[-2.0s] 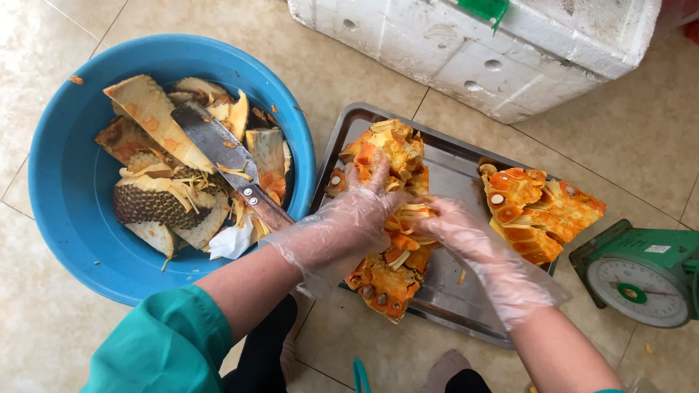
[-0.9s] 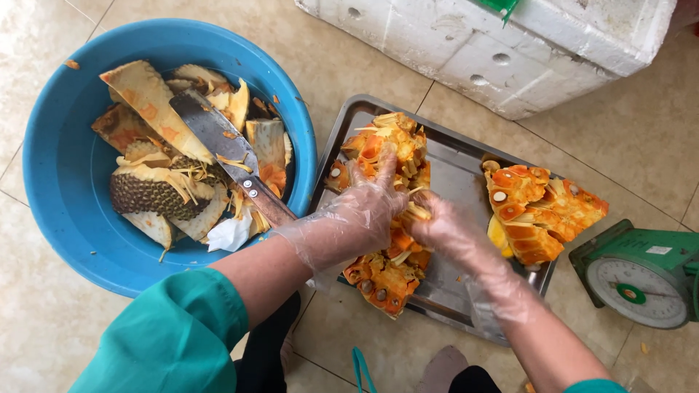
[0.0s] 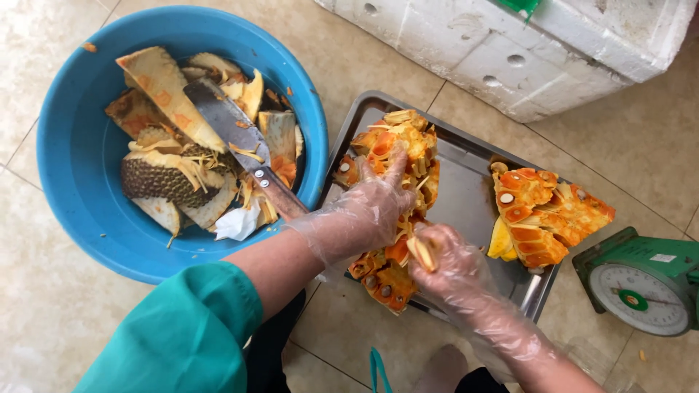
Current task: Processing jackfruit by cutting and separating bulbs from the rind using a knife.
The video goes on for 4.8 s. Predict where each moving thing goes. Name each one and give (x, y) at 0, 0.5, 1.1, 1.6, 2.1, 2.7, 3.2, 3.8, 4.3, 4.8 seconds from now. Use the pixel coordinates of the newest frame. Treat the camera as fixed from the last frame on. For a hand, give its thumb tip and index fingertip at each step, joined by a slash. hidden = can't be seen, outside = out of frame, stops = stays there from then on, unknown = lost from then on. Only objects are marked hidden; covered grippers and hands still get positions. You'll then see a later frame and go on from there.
jackfruit bulb cluster with pale fibers: (419, 251) (454, 264) (498, 241) (205, 204) (248, 211) (243, 214) (251, 244) (171, 277) (198, 254) (201, 264)
left hand: (385, 221)/(412, 198) (399, 217)/(415, 192) (336, 230)/(315, 86) (153, 181)/(241, 165) (236, 197)/(268, 194) (254, 181)/(279, 173) (245, 226)/(267, 206) (186, 292)/(198, 296) (205, 246)/(232, 227) (200, 230)/(235, 219)
right hand: (416, 268)/(416, 236) (460, 270)/(460, 244) (529, 235)/(524, 177) (212, 205)/(217, 168) (244, 209)/(254, 180) (225, 208)/(229, 203) (238, 167)/(245, 159) (214, 163)/(178, 147) (240, 187)/(178, 158) (258, 164)/(256, 176)

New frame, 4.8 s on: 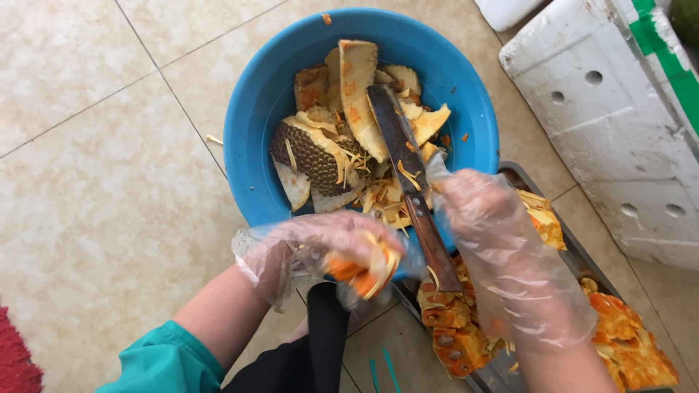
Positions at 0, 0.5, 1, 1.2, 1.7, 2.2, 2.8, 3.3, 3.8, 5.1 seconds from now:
jackfruit bulb cluster with pale fibers: (364, 266) (373, 218) (382, 223) (378, 234) (352, 214) (364, 215) (367, 217) (368, 226) (361, 220) (375, 245)
left hand: (385, 240)/(404, 238) (365, 183)/(388, 182) (390, 199)/(398, 179) (391, 211)/(411, 196) (348, 200)/(395, 182) (361, 189)/(388, 183) (361, 194)/(391, 179) (364, 202)/(399, 192) (354, 188)/(393, 188) (391, 239)/(414, 176)
right hand: (443, 199)/(433, 207) (389, 230)/(400, 222) (400, 224)/(404, 218) (429, 212)/(422, 207) (409, 210)/(421, 228) (392, 228)/(382, 222) (395, 232)/(399, 220) (408, 239)/(405, 233) (462, 209)/(459, 199) (412, 222)/(413, 207)

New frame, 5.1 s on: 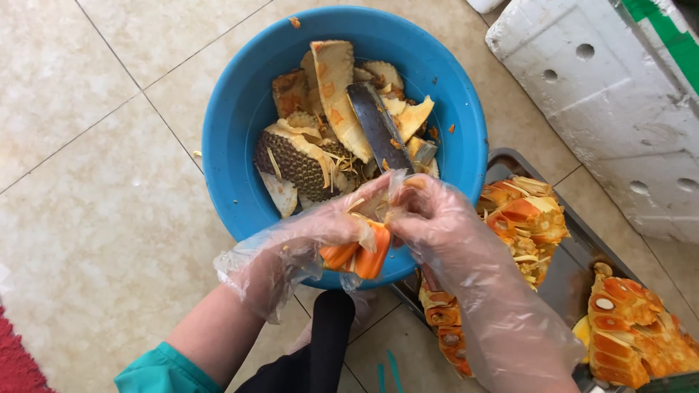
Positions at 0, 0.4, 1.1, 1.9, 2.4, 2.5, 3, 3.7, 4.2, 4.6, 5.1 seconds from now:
jackfruit bulb cluster with pale fibers: (357, 249) (366, 233) (366, 239) (360, 220) (366, 210) (367, 214) (367, 209) (380, 241) (382, 243) (388, 237) (413, 243)
orange jackfruit bulb: hidden hidden hidden hidden hidden hidden hidden hidden (409, 201) (506, 222) outside
left hand: (371, 242)/(394, 173) (369, 218)/(385, 169) (381, 221)/(385, 178) (357, 183)/(390, 190) (358, 187)/(382, 184) (366, 183)/(380, 180) (365, 175)/(376, 171) (391, 213)/(406, 214) (415, 233)/(413, 215) (403, 212)/(411, 211) (427, 206)/(447, 213)
right hand: (392, 222)/(392, 207) (397, 217)/(396, 208) (388, 215)/(390, 211) (377, 213)/(384, 196) (388, 216)/(406, 173) (378, 199)/(394, 172) (405, 219)/(405, 212) (401, 224)/(384, 210) (410, 207)/(415, 193) (530, 209)/(509, 202) outside

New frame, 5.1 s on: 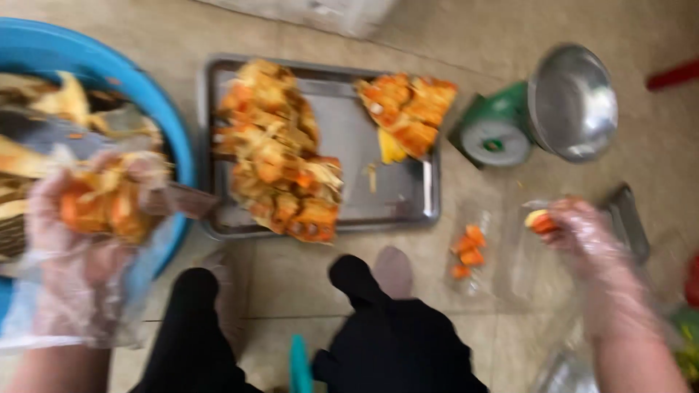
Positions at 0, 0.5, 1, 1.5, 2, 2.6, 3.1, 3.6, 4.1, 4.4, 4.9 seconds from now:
jackfruit bulb cluster with pale fibers: (106, 205) (191, 200) (193, 165) (99, 189) (96, 205) (107, 205) (109, 212) (95, 216) (75, 212) (107, 208) (92, 209)
orange jackfruit bulb: (541, 222) (480, 243) hidden hidden hidden hidden hidden hidden hidden hidden hidden
orange jackfruit bulb: hidden hidden hidden hidden hidden hidden hidden hidden (20, 209) (63, 197) (28, 227)
left hand: (66, 170)/(112, 158) (165, 162)/(189, 164) (160, 134)/(185, 118) (46, 185)/(85, 154) (30, 195)/(93, 160) (44, 182)/(74, 167) (29, 167)/(75, 166) (58, 186)/(73, 180) outside/(24, 188) (35, 191)/(57, 181) (18, 213)/(34, 212)
right hand: (548, 210)/(550, 211) (488, 249)/(494, 248) (218, 171)/(198, 106) (67, 164)/(69, 144) (54, 184)/(61, 181) (103, 168)/(110, 172) (102, 176)/(101, 166) (63, 212)/(57, 208) (99, 194)/(93, 177) (112, 189)/(105, 172) (88, 191)/(90, 166)

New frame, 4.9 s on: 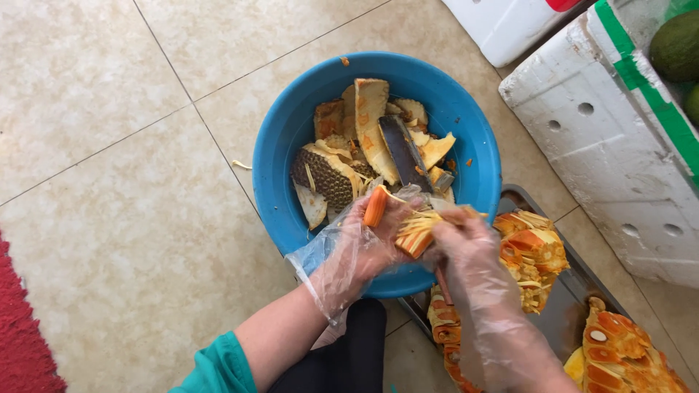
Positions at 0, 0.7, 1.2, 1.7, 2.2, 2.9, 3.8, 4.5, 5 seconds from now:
jackfruit bulb cluster with pale fibers: (417, 234) (427, 254) (428, 251) (436, 273) (454, 260) (524, 337) (519, 268) (479, 251) (476, 257)
orange jackfruit bulb: (376, 206) (415, 237) (406, 225) (428, 236) (572, 284) outside hidden hidden hidden
left hand: (378, 193)/(393, 205) (431, 215)/(431, 223) (416, 207)/(433, 222) (414, 201)/(463, 221) (432, 203)/(475, 225) (522, 282)/(547, 304) (476, 215)/(507, 212) (484, 264)/(472, 211) (459, 238)/(468, 222)
right hand: (433, 227)/(442, 210) (450, 209)/(445, 229) (487, 218)/(504, 137) (448, 241)/(443, 199) (596, 312)/(645, 246) outside (545, 261)/(550, 252) (484, 253)/(491, 243) (481, 252)/(486, 235)

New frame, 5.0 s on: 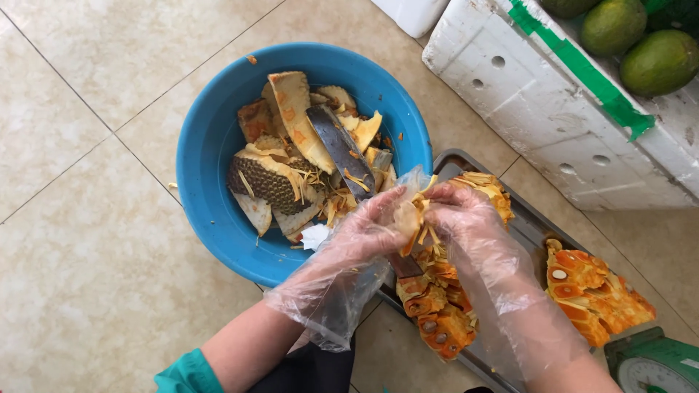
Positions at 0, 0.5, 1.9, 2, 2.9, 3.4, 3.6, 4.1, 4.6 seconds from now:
jackfruit bulb cluster with pale fibers: (415, 222) (404, 213) (408, 217) (406, 219) (407, 221) (402, 225) (404, 228) (401, 237) (397, 226)
left hand: (391, 207)/(402, 190) (400, 226)/(396, 183) (405, 211)/(395, 182) (400, 215)/(393, 183) (402, 206)/(398, 181) (393, 208)/(391, 193) (397, 214)/(397, 207) (395, 236)/(409, 220) (400, 233)/(410, 214)
right hand: (419, 216)/(423, 199) (409, 224)/(416, 207) (437, 218)/(429, 197) (446, 218)/(433, 198) (425, 224)/(423, 196) (405, 223)/(407, 216) (417, 226)/(414, 224) (437, 228)/(433, 224) (411, 232)/(421, 219)

